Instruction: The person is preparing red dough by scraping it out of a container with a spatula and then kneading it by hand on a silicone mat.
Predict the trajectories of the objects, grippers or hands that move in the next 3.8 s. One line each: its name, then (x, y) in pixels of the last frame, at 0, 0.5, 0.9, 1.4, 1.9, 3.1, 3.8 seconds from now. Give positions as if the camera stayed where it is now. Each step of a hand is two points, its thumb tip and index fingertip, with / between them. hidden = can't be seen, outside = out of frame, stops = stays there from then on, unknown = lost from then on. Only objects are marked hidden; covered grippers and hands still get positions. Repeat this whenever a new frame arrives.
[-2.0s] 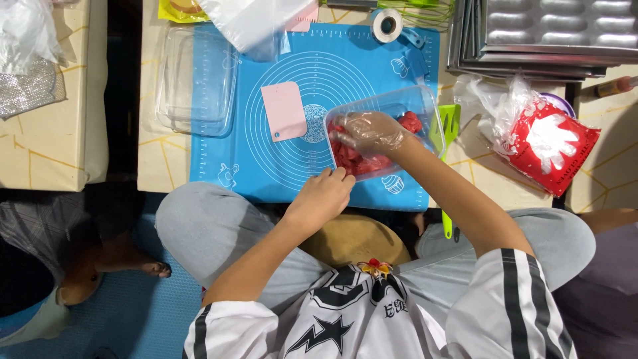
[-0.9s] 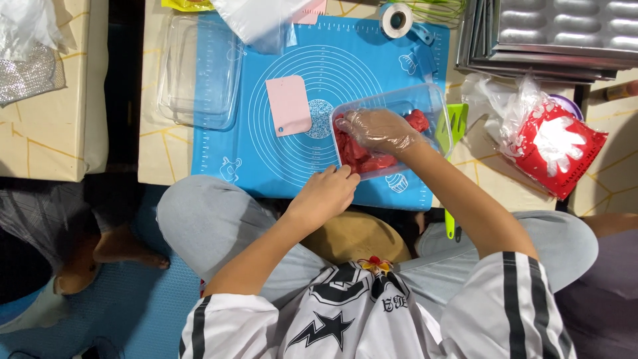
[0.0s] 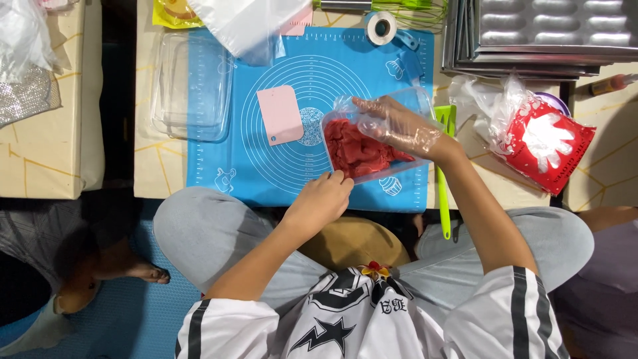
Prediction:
left hand: (342, 194)/(343, 189) (343, 193)/(344, 190) (343, 193)/(344, 190) (368, 193)/(363, 172) (356, 183)/(358, 172) (366, 205)/(362, 202) (346, 188)/(347, 179)
right hand: (371, 131)/(356, 103) (384, 118)/(365, 94) (428, 108)/(390, 97) (458, 110)/(426, 53) (390, 117)/(393, 66) (394, 129)/(396, 101) (392, 148)/(400, 127)

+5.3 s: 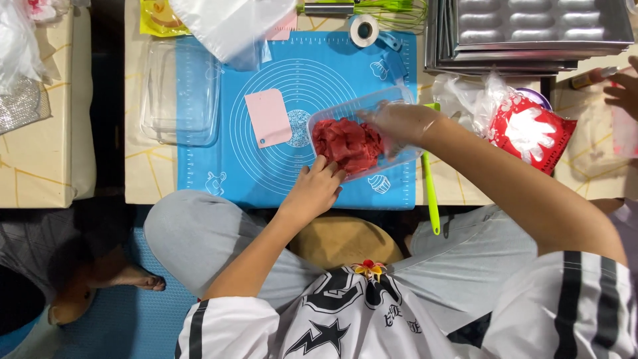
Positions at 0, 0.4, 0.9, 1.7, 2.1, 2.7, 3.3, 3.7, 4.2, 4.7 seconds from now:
left hand: (337, 187)/(339, 179) (339, 188)/(341, 177) (339, 186)/(341, 176) (339, 185)/(340, 176) (339, 184)/(340, 175) (340, 183)/(341, 175) (341, 182)/(343, 173) (342, 182)/(343, 173) (345, 188)/(342, 175) (404, 202)/(382, 174)
right hand: (389, 157)/(361, 115) (394, 123)/(389, 121) (384, 127)/(387, 124) (380, 115)/(375, 112) (373, 124)/(352, 110) (342, 160)/(329, 121) (332, 144)/(336, 123) (328, 142)/(337, 125) (402, 129)/(402, 67) (447, 136)/(426, 85)

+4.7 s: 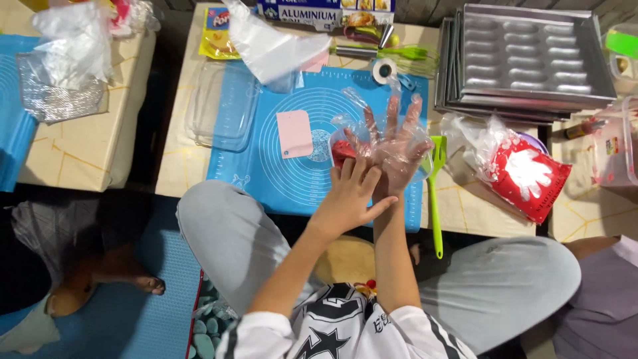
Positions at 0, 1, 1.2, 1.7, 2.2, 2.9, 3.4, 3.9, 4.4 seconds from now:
left hand: (394, 197)/(377, 172) (391, 224)/(393, 219) (396, 228)/(393, 226) (381, 201)/(380, 195) (394, 221)/(389, 219) (306, 145)/(309, 140) (313, 166)/(313, 160) (308, 170)/(311, 163) (309, 168)/(307, 167)
right hand: (431, 142)/(417, 102) (446, 144)/(422, 106) (435, 141)/(413, 103) (407, 145)/(420, 108) (412, 140)/(390, 112) (402, 110)/(390, 108) (331, 160)/(328, 140) (349, 157)/(355, 140) (387, 148)/(381, 138)

